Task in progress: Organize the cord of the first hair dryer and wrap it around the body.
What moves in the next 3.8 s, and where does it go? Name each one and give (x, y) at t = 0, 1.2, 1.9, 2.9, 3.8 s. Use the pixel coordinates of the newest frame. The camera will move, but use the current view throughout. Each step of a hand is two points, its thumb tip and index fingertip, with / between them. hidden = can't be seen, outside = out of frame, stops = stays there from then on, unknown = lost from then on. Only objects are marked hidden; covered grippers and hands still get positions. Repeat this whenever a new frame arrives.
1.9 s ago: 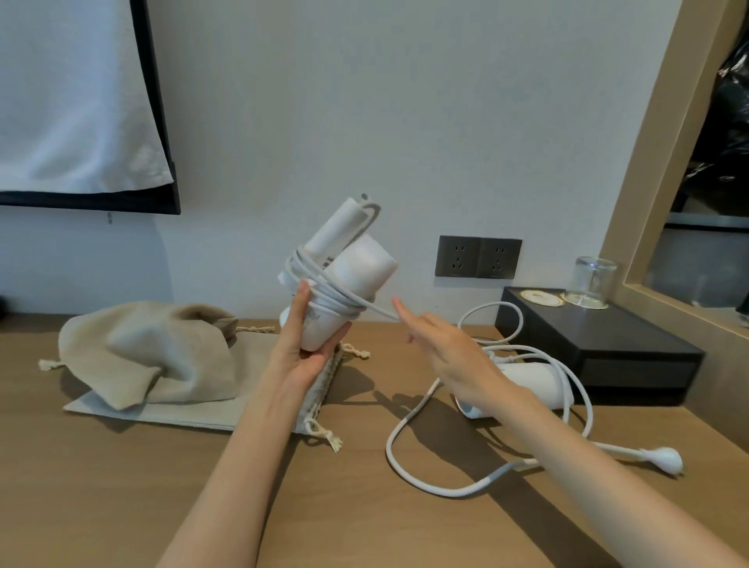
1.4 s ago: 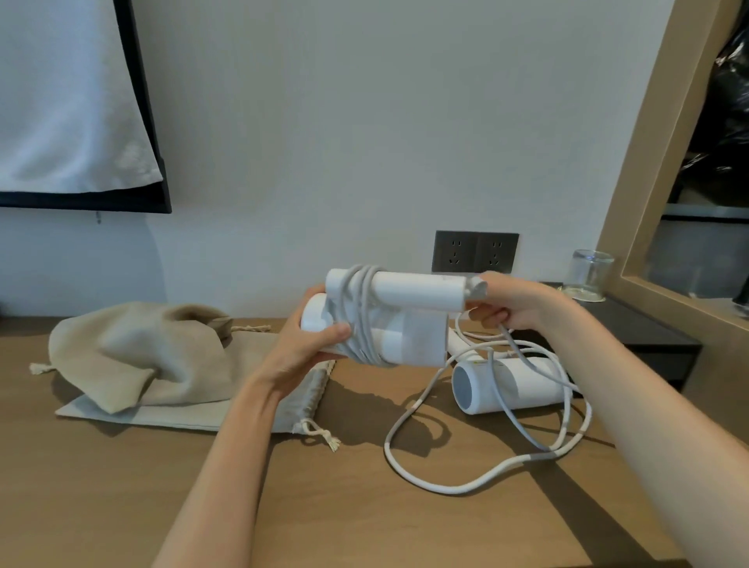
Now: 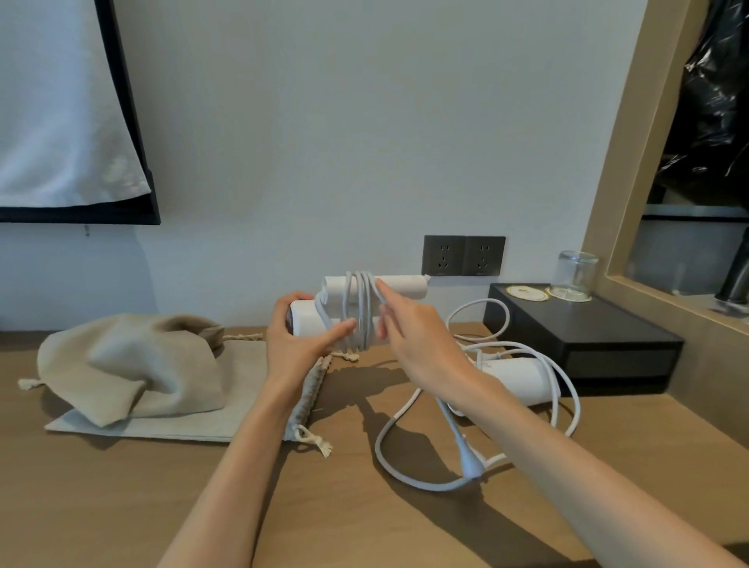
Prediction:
white hair dryer with cord: (351, 307) (341, 356) (361, 372) (312, 366) (288, 366)
left hand: (355, 324)/(315, 299) (307, 324)/(313, 349) (354, 336)/(361, 328) (376, 349)/(381, 347) (369, 377)/(362, 376)
right hand: (378, 304)/(365, 273) (358, 405)/(359, 330) (362, 398)/(364, 333) (388, 356)/(386, 354) (383, 363)/(386, 356)

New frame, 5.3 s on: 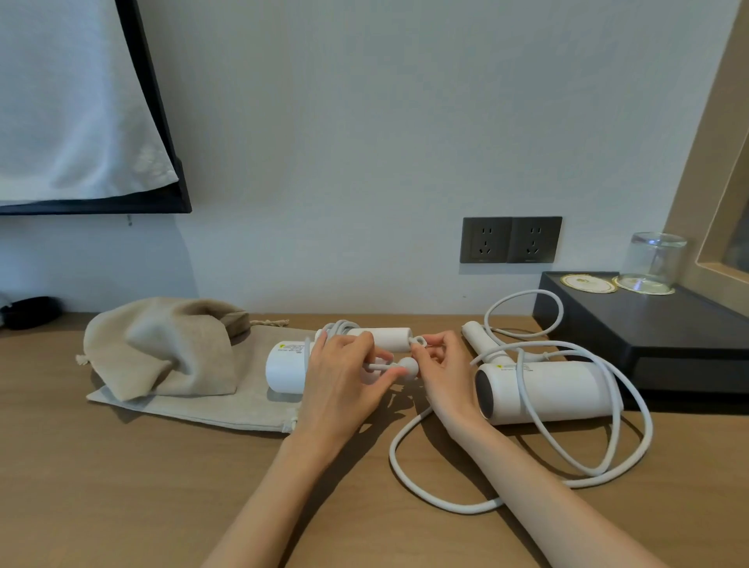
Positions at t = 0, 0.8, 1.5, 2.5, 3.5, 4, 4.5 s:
left hand: (406, 369)/(377, 365) (393, 335)/(381, 345) (387, 330)/(377, 327) (404, 366)/(401, 351) (389, 380)/(382, 377) (386, 370)/(377, 366) (380, 351)/(376, 343)
right hand: (417, 340)/(422, 338) (416, 348)/(420, 344) (394, 371)/(401, 365) (406, 369)/(396, 371) (407, 359)/(403, 365) (390, 386)/(400, 363) (390, 371)/(407, 345)

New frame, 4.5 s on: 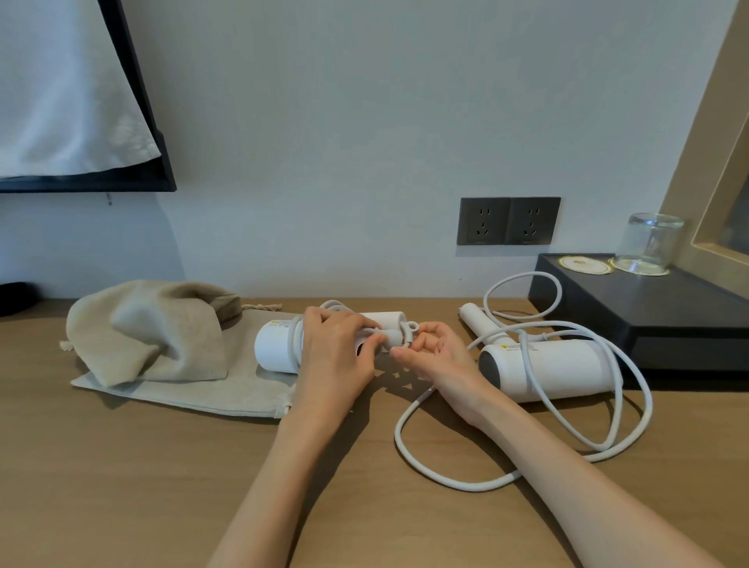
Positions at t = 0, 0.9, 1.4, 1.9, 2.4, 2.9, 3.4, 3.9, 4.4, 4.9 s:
white hair dryer with cord: (294, 345) (314, 346) (317, 346) (320, 345) (311, 341) (306, 326) (309, 310) (326, 304) (370, 329) (385, 318)
left hand: (379, 334)/(375, 326) (395, 362)/(390, 374) (391, 372)/(390, 379) (390, 382)/(394, 376) (382, 376)/(387, 363) (367, 359)/(370, 346) (355, 334)/(351, 324) (349, 325)/(349, 315) (367, 271)/(367, 267) (396, 259)/(394, 256)
right hand: (390, 354)/(406, 328) (396, 375)/(427, 348) (414, 364)/(428, 340) (393, 338)/(403, 373) (390, 336)/(408, 369) (385, 353)/(392, 337) (378, 337)/(386, 327) (370, 337)/(371, 323) (388, 281)/(393, 265) (409, 272)/(406, 285)

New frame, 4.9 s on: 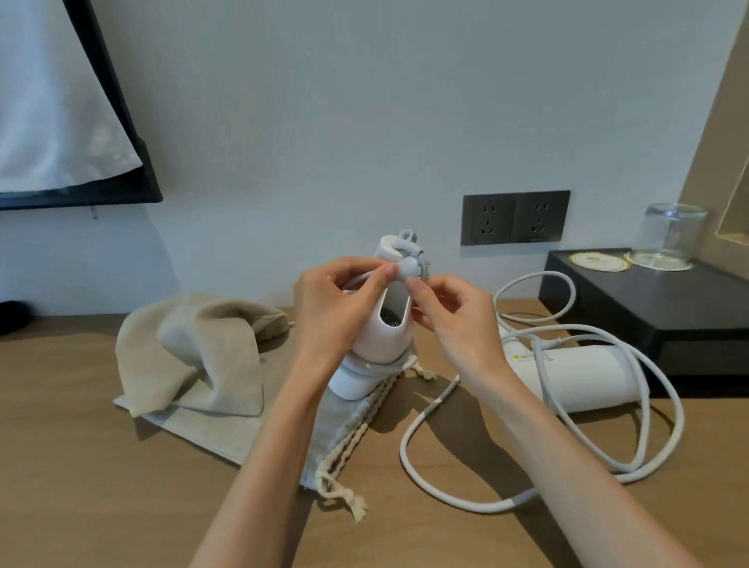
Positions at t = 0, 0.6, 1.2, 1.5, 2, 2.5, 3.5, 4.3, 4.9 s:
white hair dryer with cord: (384, 331) (388, 338) (411, 343) (416, 347) (419, 350) (397, 343) (403, 356) (387, 344) (428, 288)
left hand: (393, 266)/(391, 263) (407, 269)/(405, 264) (426, 274)/(424, 267) (424, 278)/(425, 271) (431, 287)/(434, 284) (421, 385)/(394, 281) (397, 407)/(366, 284) (371, 387)/(348, 321) (408, 344)/(376, 258)
right hand: (408, 280)/(405, 295) (415, 281)/(416, 289) (431, 284)/(433, 292) (432, 291)/(441, 285) (438, 293)/(450, 277) (460, 298)/(464, 284) (419, 323)/(455, 282) (416, 382)/(397, 297) (467, 345)/(459, 214)

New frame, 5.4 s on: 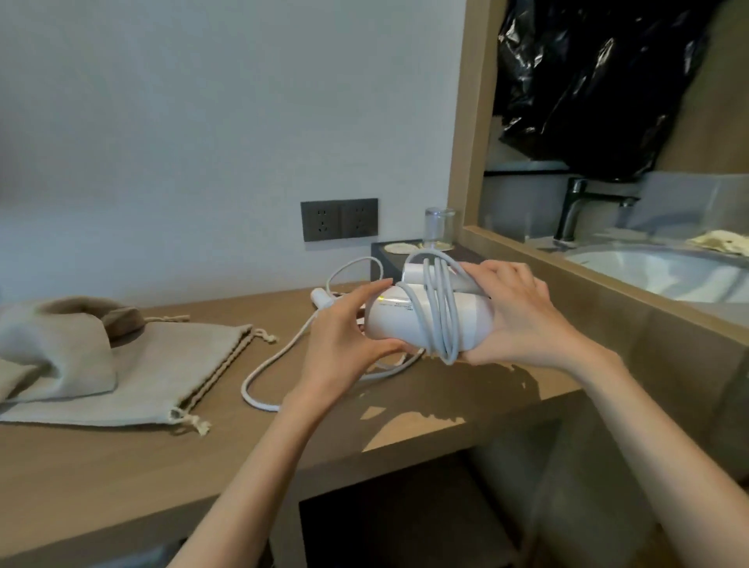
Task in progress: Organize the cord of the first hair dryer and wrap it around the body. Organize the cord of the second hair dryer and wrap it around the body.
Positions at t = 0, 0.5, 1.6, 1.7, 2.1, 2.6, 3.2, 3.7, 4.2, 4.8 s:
white hair dryer with cord: (435, 314) (479, 342) (501, 336) stops
white hair dryer with cord: (351, 322) (351, 322) (351, 322) (351, 322) (322, 325) (309, 326) (308, 322) (225, 243) (231, 250) (212, 283)
left hand: (413, 349)/(395, 282) (462, 355)/(451, 311) (338, 303)/(342, 279) (313, 320)/(316, 292) (272, 333)/(274, 305) (274, 353)/(291, 308) (304, 346)/(300, 296) (208, 265)/(196, 243) (198, 261)/(208, 258) (235, 279)/(174, 231)
right hand: (456, 356)/(454, 264) (493, 374)/(516, 307) (403, 329)/(404, 297) (373, 333)/(380, 300) (313, 325)/(315, 305) (318, 291)/(315, 283) (336, 281)/(334, 279) (291, 279)/(288, 260) (281, 319)/(286, 299) (310, 320)/(303, 292)

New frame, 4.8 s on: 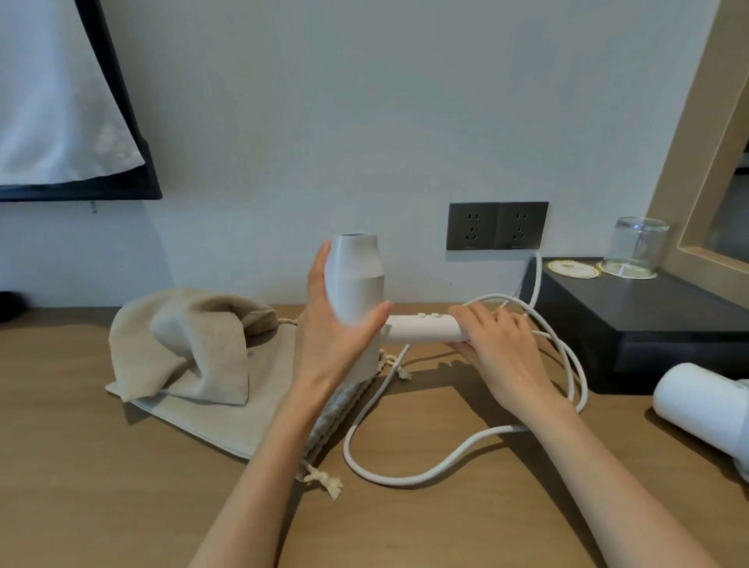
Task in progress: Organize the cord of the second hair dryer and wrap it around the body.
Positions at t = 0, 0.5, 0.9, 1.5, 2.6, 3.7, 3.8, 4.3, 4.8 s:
white hair dryer with cord: (357, 299) (336, 300) (319, 305) (302, 310) (353, 317) (409, 325) (422, 309) (423, 310) (428, 300)
left hand: (393, 303)/(330, 239) (363, 300)/(302, 231) (347, 300)/(294, 237) (318, 284)/(282, 260) (378, 303)/(334, 266) (429, 332)/(380, 253) (407, 307)/(360, 253) (401, 314)/(395, 315) (428, 348)/(401, 264)
right hand: (459, 355)/(456, 319) (489, 331)/(468, 312) (528, 321)/(512, 298) (518, 287)/(503, 281) (473, 300)/(480, 299) (478, 292)/(486, 288) (503, 287)/(507, 285) (499, 275)/(498, 276) (502, 285)/(483, 303)

